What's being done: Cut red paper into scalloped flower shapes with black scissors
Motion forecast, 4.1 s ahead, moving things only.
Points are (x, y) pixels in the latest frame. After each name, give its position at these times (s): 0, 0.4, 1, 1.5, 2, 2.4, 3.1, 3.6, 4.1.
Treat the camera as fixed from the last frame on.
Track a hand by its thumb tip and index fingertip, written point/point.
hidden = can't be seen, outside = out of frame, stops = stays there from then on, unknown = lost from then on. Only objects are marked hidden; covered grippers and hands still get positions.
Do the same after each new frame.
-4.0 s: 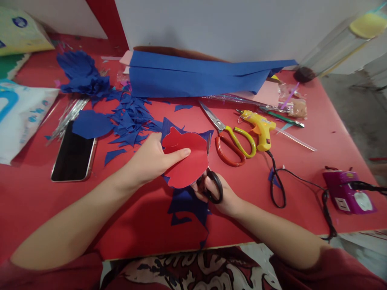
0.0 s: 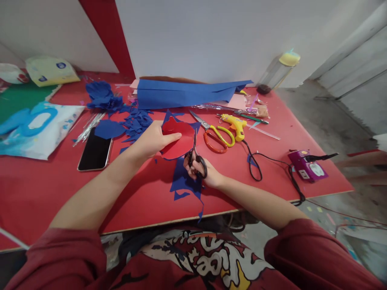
red scalloped paper with blue backing: (178, 138) (181, 140) (184, 142) (184, 141) (183, 141) (181, 138) (171, 139) stops
left hand: (185, 134)/(182, 132) (187, 136)/(184, 136) (189, 137)/(187, 137) (189, 138)/(186, 138) (189, 137)/(186, 137) (186, 136)/(184, 137) (176, 136)/(178, 131) (174, 135)/(171, 137) (174, 136)/(170, 141)
right hand: (193, 161)/(186, 166) (195, 157)/(190, 164) (196, 154)/(194, 165) (196, 153)/(192, 163) (195, 152)/(193, 162) (193, 152)/(192, 162) (192, 158)/(187, 168) (194, 155)/(188, 167) (193, 154)/(189, 167)

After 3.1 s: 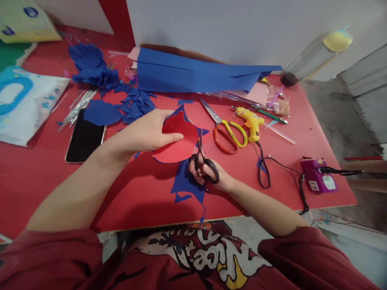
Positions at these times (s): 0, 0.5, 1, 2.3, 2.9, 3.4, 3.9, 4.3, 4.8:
red scalloped paper with blue backing: (178, 138) (177, 138) (176, 139) (175, 139) (174, 142) (175, 142) (174, 141) (174, 145) (175, 145)
left hand: (185, 135)/(188, 128) (182, 134)/(179, 135) (182, 135)/(176, 139) (180, 135)/(174, 139) (182, 138)/(174, 140) (180, 139)/(170, 138) (181, 139)/(171, 137) stops

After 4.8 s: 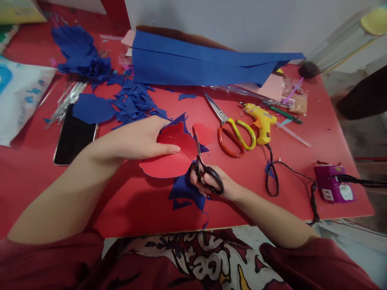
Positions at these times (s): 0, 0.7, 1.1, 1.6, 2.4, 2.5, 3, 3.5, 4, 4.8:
black-handled scissors: (201, 164) (199, 162) (211, 157) (218, 154) (246, 127) (243, 120) (226, 118) (237, 129) (238, 132) (237, 135)
red scalloped paper with blue backing: (173, 150) (171, 148) (180, 161) (188, 166) (203, 131) (197, 125) (182, 113) (190, 126) (191, 134) (189, 133)
left hand: (180, 147)/(172, 139) (178, 147)/(170, 139) (187, 159)/(190, 144) (192, 165)/(195, 145) (193, 171)/(189, 162) (203, 164)/(192, 164) (189, 125)/(185, 146) (192, 134)/(176, 160) (193, 144)/(173, 166) (185, 141)/(162, 163)
right hand: (203, 176)/(196, 184) (202, 172)/(201, 183) (199, 173)/(200, 174) (195, 168)/(210, 171) (214, 136)/(220, 143) (208, 132)/(215, 140) (192, 122)/(203, 134) (208, 134)/(210, 138) (210, 139)/(212, 146) (209, 133)/(215, 141)

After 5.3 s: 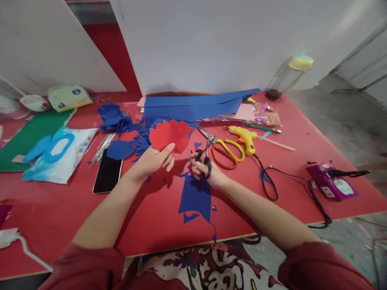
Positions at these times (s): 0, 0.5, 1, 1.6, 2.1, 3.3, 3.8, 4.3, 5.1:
black-handled scissors: (206, 152) (196, 163) stops
red scalloped paper with blue backing: (171, 136) (176, 140) (181, 143) stops
left hand: (174, 145)/(162, 164) (179, 149)/(171, 169) (188, 151)/(179, 173) (188, 152)/(181, 175) (188, 151)/(179, 173) (182, 152)/(175, 170) (181, 153)/(172, 174) (179, 152)/(169, 170) (181, 153)/(171, 173)
right hand: (196, 162)/(192, 158) (196, 168)/(186, 172) (199, 165)/(190, 172) (199, 164)/(191, 173) (199, 165)/(192, 175) stops

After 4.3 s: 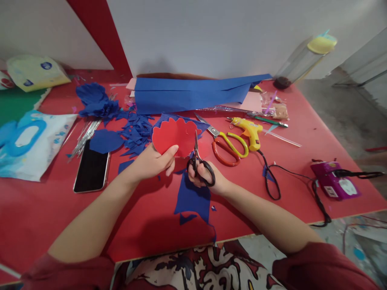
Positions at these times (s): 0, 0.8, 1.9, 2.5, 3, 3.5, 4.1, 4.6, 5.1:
black-handled scissors: (197, 160) (199, 160) (200, 159) (212, 151) (219, 147) (207, 154) (208, 154) (203, 155) (194, 164)
red scalloped paper with blue backing: (175, 136) (176, 138) (179, 140) (177, 137) (189, 150) (181, 166) (179, 170) (161, 154) (157, 154)
left hand: (176, 148)/(163, 170) (178, 149)/(166, 173) (181, 150)/(168, 176) (180, 148)/(170, 171) (192, 158)/(182, 180) (179, 159)/(179, 152) (182, 162)/(179, 164) (166, 146)/(168, 144) (160, 144)/(162, 141)
right hand: (199, 165)/(194, 177) (202, 164)/(193, 177) (203, 163)/(192, 177) (200, 155)/(194, 161) (197, 153)/(208, 161) (187, 166)/(201, 169) (190, 164)/(195, 168) (185, 170)/(188, 163) (190, 183)/(180, 172)

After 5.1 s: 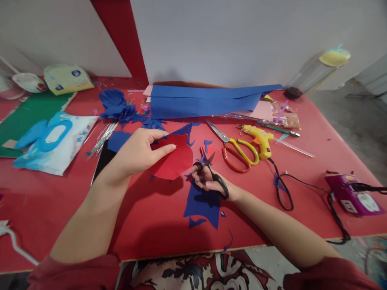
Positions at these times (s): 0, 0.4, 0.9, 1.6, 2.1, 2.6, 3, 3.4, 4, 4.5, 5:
black-handled scissors: (207, 167) (203, 175) (202, 176) (202, 175) (203, 174) (203, 173) (204, 171) (204, 171) (206, 172) stops
red scalloped paper with blue backing: (173, 155) (174, 162) (175, 166) (177, 164) (177, 161) (178, 164) (181, 162) (183, 162) (185, 166) (186, 168) (190, 165)
left hand: (177, 146)/(178, 144) (179, 153)/(177, 146) (181, 157)/(179, 151) (182, 154)/(184, 146) (181, 151)/(184, 143) (182, 154)/(185, 145) (185, 151)/(189, 138) (187, 152)/(190, 141) (189, 156)/(193, 145) (191, 157)/(194, 146) (190, 156)/(184, 149)
right hand: (204, 185)/(192, 175) (201, 190)/(195, 194) (199, 191)/(198, 198) (199, 188)/(198, 196) (204, 186)/(200, 197) (203, 186)/(201, 197) (204, 182)/(199, 195) (205, 181)/(198, 193) (206, 182)/(197, 192) (205, 183)/(197, 192) (205, 177)/(197, 189)

